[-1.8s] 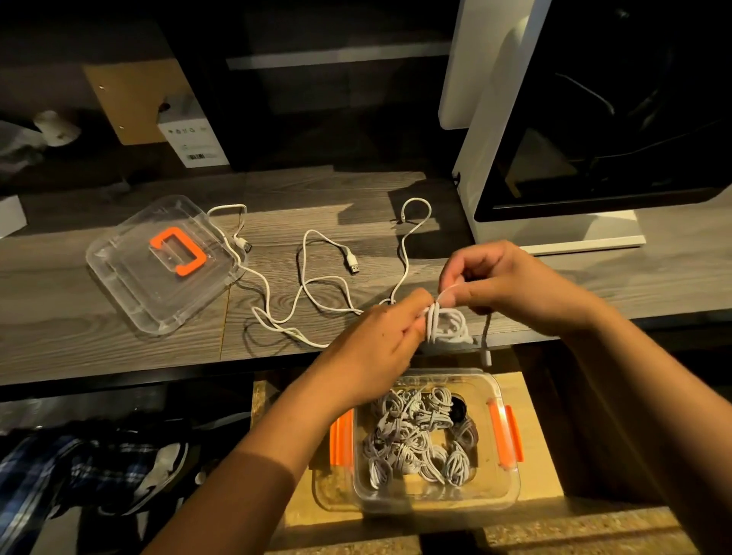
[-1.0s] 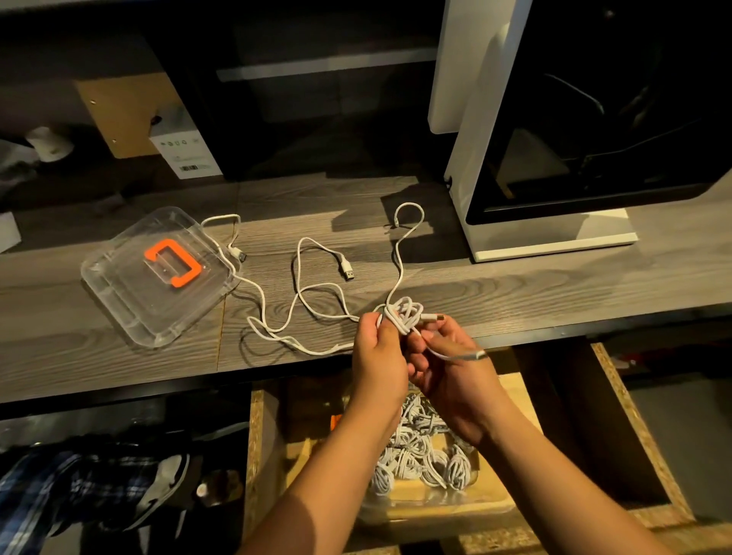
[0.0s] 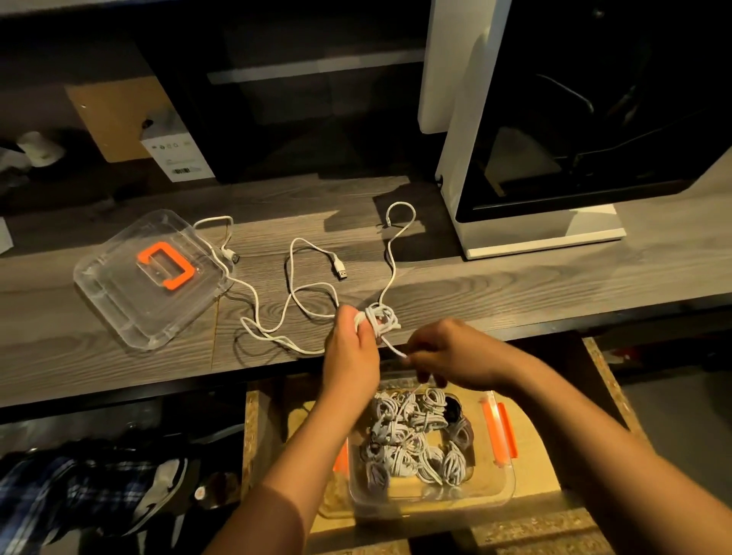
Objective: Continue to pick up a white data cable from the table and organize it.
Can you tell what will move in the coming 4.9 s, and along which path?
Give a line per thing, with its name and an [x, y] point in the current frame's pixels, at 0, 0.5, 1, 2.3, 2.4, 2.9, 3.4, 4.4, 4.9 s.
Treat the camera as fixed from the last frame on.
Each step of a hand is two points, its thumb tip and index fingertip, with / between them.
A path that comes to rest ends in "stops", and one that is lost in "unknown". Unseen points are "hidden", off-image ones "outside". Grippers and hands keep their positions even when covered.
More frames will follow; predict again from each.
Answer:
white data cable: [379, 319] [412, 338] [390, 302] [400, 304] [399, 304] [419, 314] [412, 300] [402, 304] [381, 300]
left hand: [359, 313]/[362, 322] [400, 324]/[401, 327] [394, 299]/[416, 298] [428, 313]/[459, 289] [425, 310]/[441, 286] [426, 321]/[451, 312] [407, 294]/[425, 293] [393, 298]/[398, 313] [364, 294]/[369, 313]
right hand: [393, 353]/[398, 361] [408, 304]/[405, 311] [412, 301]/[406, 305] [420, 289]/[409, 273] [417, 291]/[412, 289] [437, 309]/[436, 315] [423, 303]/[411, 292] [425, 306]/[412, 284] [405, 279]/[399, 283]

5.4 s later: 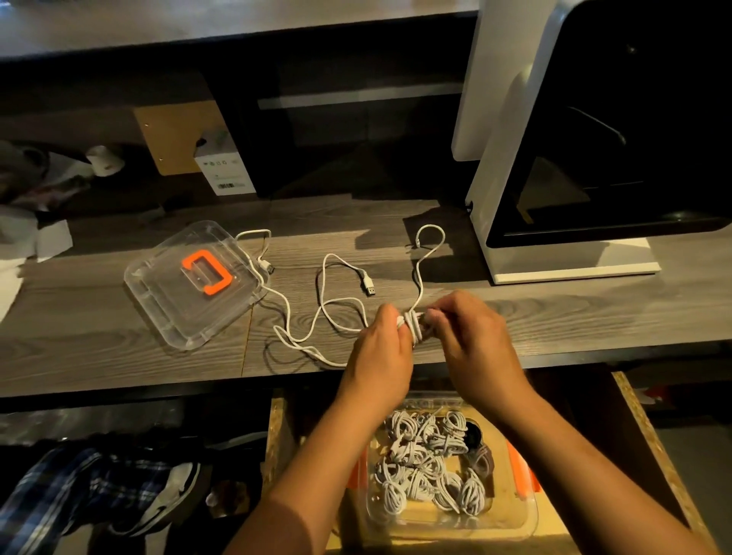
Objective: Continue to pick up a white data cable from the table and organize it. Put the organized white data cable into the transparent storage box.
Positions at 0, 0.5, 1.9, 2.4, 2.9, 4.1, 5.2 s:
white data cable: [412, 326] [402, 324] [407, 415] hidden hidden hidden hidden
thick white data cable: [326, 362] [326, 362] [326, 362] [362, 368] [402, 308] [427, 300] [429, 309]
left hand: [403, 314]/[403, 325] [388, 315]/[391, 334] [399, 412]/[396, 392] [348, 386]/[355, 377] [345, 329]/[346, 326] [371, 290]/[363, 285] [374, 304]/[377, 288]
right hand: [429, 310]/[424, 319] [425, 298]/[413, 301] [425, 422]/[418, 416] [390, 385]/[374, 345] [455, 311]/[456, 311] [469, 307]/[469, 322] [440, 320]/[440, 326]

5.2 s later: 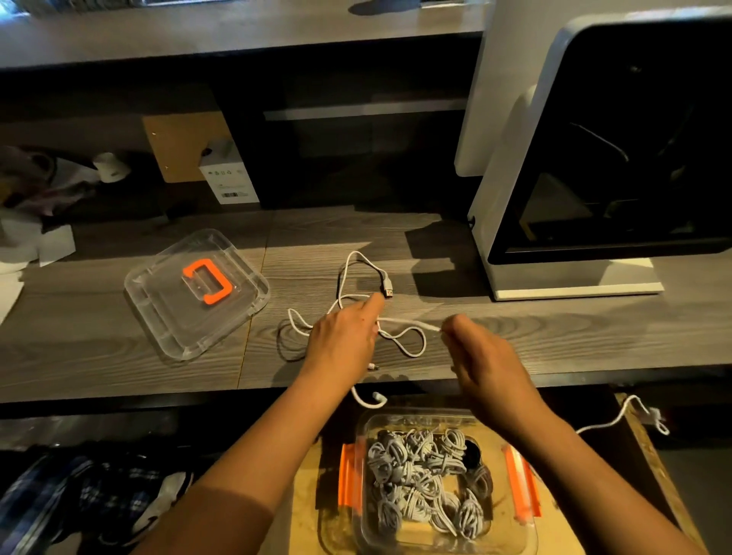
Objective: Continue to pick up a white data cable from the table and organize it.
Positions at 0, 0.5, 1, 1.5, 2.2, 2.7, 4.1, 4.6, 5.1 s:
thick white data cable: [429, 327] [429, 322] [435, 342] [380, 388] [503, 428] [426, 348] [420, 390] [422, 333] [396, 382]
left hand: [374, 319]/[378, 302] [374, 316]/[372, 319] [387, 369]/[401, 366] [352, 290]/[373, 309] [415, 325]/[402, 331] [423, 387]/[413, 391] [394, 391]/[386, 390] [442, 332]/[462, 303] [402, 303]/[391, 304]
right hand: [440, 338]/[440, 344] [436, 364]/[445, 286] [439, 345]/[437, 346] [367, 397]/[369, 423] [370, 417]/[354, 424] [442, 326]/[436, 339] [443, 392]/[467, 410] [442, 343]/[438, 379] [401, 393]/[405, 408]

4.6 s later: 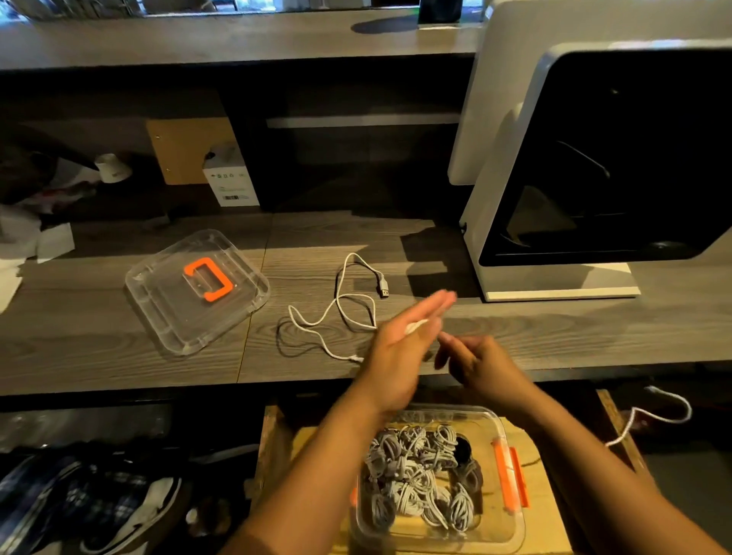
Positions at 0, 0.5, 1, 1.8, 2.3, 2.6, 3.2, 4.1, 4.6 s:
thick white data cable: [417, 327] [393, 374] [421, 338] [390, 363] [413, 338] [412, 322] [380, 355] [420, 342] [416, 324]
left hand: [438, 322]/[456, 296] [400, 299]/[388, 301] [408, 363]/[399, 347] [398, 282]/[393, 292] [422, 352]/[395, 327] [411, 351]/[425, 332] [383, 274]/[376, 281] [416, 354]/[426, 331] [426, 287]/[436, 295]
right hand: [437, 335]/[432, 369] [398, 382]/[402, 397] [450, 317]/[453, 338] [378, 381]/[385, 396] [444, 317]/[454, 335] [454, 286]/[458, 306] [387, 367]/[389, 384] [443, 313]/[448, 324] [402, 346]/[405, 367]

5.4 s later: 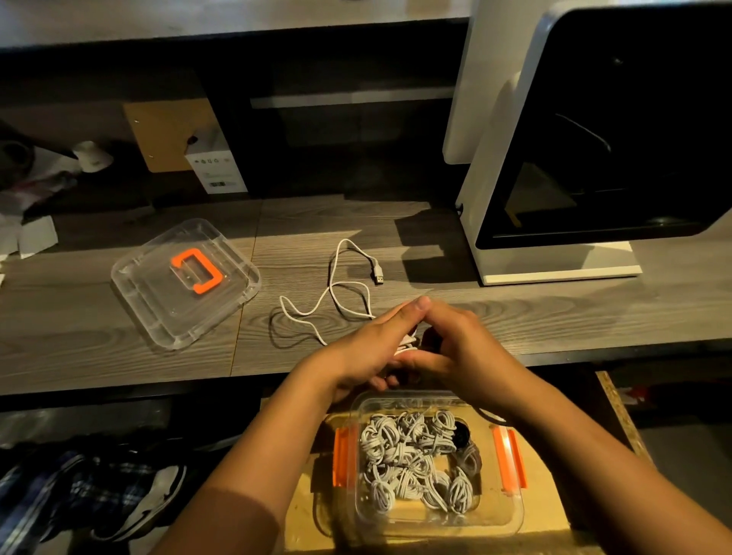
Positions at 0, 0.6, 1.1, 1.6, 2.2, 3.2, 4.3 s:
thick white data cable: [407, 342] [414, 336] [449, 331] [373, 315] [440, 330] [399, 324] [405, 324]
left hand: [423, 297]/[435, 305] [420, 342]/[406, 343] [443, 313]/[454, 321] [364, 293]/[353, 305] [415, 302]/[430, 329] [376, 312]/[390, 331] [394, 311]/[397, 316]
right hand: [387, 355]/[382, 323] [426, 342]/[419, 346] [413, 328]/[405, 325] [379, 366]/[380, 373] [414, 287]/[423, 310] [405, 329]/[406, 378] [408, 330]/[399, 343]

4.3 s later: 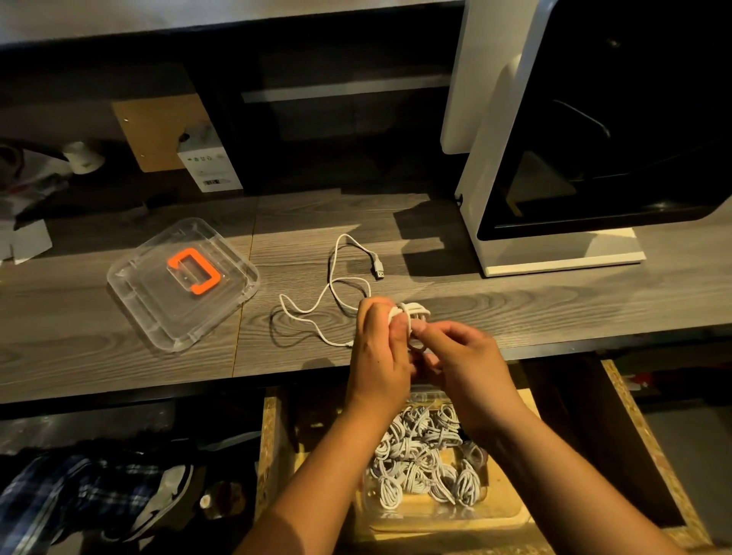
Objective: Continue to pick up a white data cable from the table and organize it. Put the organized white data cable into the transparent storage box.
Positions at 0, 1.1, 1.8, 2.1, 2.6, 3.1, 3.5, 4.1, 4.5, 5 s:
thick white data cable: [408, 319] [406, 330] [391, 322] [406, 324] [376, 326] [384, 314] [409, 354] [420, 416] hidden hidden
thin white data cable: [343, 291] [343, 291] [343, 291] [343, 291] [343, 291] [343, 291] [343, 291] [343, 291] [347, 288] [368, 300]
left hand: [397, 307]/[400, 311] [392, 309]/[407, 317] [362, 310]/[393, 324] [378, 304]/[409, 334] [353, 317]/[383, 327] [361, 310]/[386, 318] [394, 338]/[398, 355] [376, 381]/[381, 375] [357, 364]/[363, 352] [353, 347]/[363, 346]
right hand: [412, 325]/[403, 339] [410, 303]/[389, 315] [382, 288]/[387, 332] [389, 294]/[388, 311] [402, 293]/[394, 310] [396, 331]/[396, 332] [414, 350]/[413, 337] [434, 397]/[422, 389] [401, 349]/[398, 309] [439, 342]/[440, 331]

